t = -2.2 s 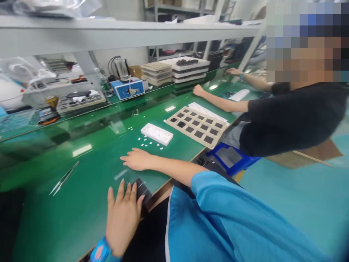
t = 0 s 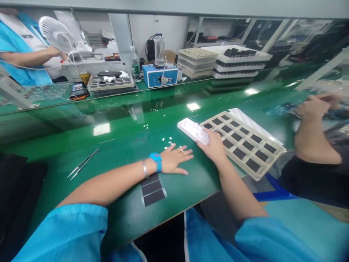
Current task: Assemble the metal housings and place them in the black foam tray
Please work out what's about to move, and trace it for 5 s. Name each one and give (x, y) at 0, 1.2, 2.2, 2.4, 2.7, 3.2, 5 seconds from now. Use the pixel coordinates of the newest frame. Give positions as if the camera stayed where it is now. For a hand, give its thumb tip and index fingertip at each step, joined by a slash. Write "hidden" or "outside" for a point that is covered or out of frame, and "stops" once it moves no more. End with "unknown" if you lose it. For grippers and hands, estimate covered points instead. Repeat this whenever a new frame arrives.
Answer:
metal tweezers: (83, 164) (83, 164) (139, 153) (140, 155) (139, 156) (128, 154) (105, 139)
white rectangular box: (194, 132) (182, 154) stops
left hand: (187, 173)/(192, 155) (117, 148)/(115, 140) (136, 158)/(138, 157) (135, 159)/(137, 157) (135, 157)/(137, 154) (124, 155)/(126, 152) (111, 146)/(108, 146)
right hand: (197, 142)/(201, 130) (141, 144)/(137, 141) (137, 156)/(129, 153) (135, 159)/(133, 157) (136, 161)/(136, 157) (133, 159)/(135, 158) (144, 145)/(145, 143)

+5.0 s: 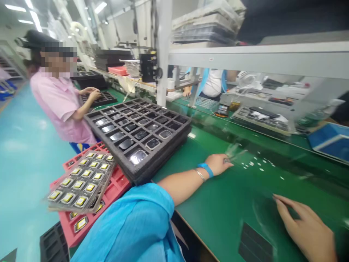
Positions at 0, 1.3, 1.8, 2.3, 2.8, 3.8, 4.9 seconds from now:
metal tweezers: (231, 155) (226, 155) (255, 191) (258, 191) (258, 189) (254, 189) (258, 190)
left hand: (232, 164)/(228, 161) (235, 164)/(232, 164) (242, 185)/(244, 181) (246, 178)/(245, 176) (248, 186)/(248, 180) (247, 183)/(241, 183) (248, 187)/(239, 185)
right hand: (275, 200)/(272, 197) (268, 199)/(259, 196) (267, 198)/(261, 191) (266, 196)/(256, 193) (272, 195)/(264, 203) (269, 195)/(259, 195) (269, 196)/(262, 189)

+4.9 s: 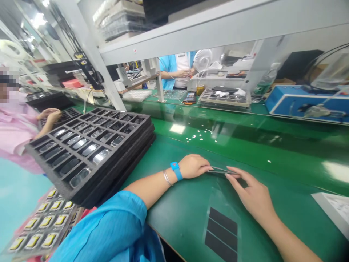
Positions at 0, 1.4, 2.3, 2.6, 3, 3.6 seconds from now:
metal tweezers: (221, 171) (217, 162) (222, 169) (223, 170) (233, 171) (229, 176)
right hand: (229, 174)/(226, 168) (230, 168)/(227, 165) (227, 171)/(229, 171) (228, 172)/(231, 175) (243, 166)/(243, 168) (221, 173)/(219, 162)

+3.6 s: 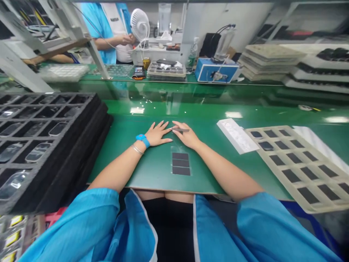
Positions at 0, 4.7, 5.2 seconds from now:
metal tweezers: (179, 130) (186, 123) (187, 126)
right hand: (174, 130)/(171, 123) (180, 125)/(182, 125) (178, 129)/(180, 128)

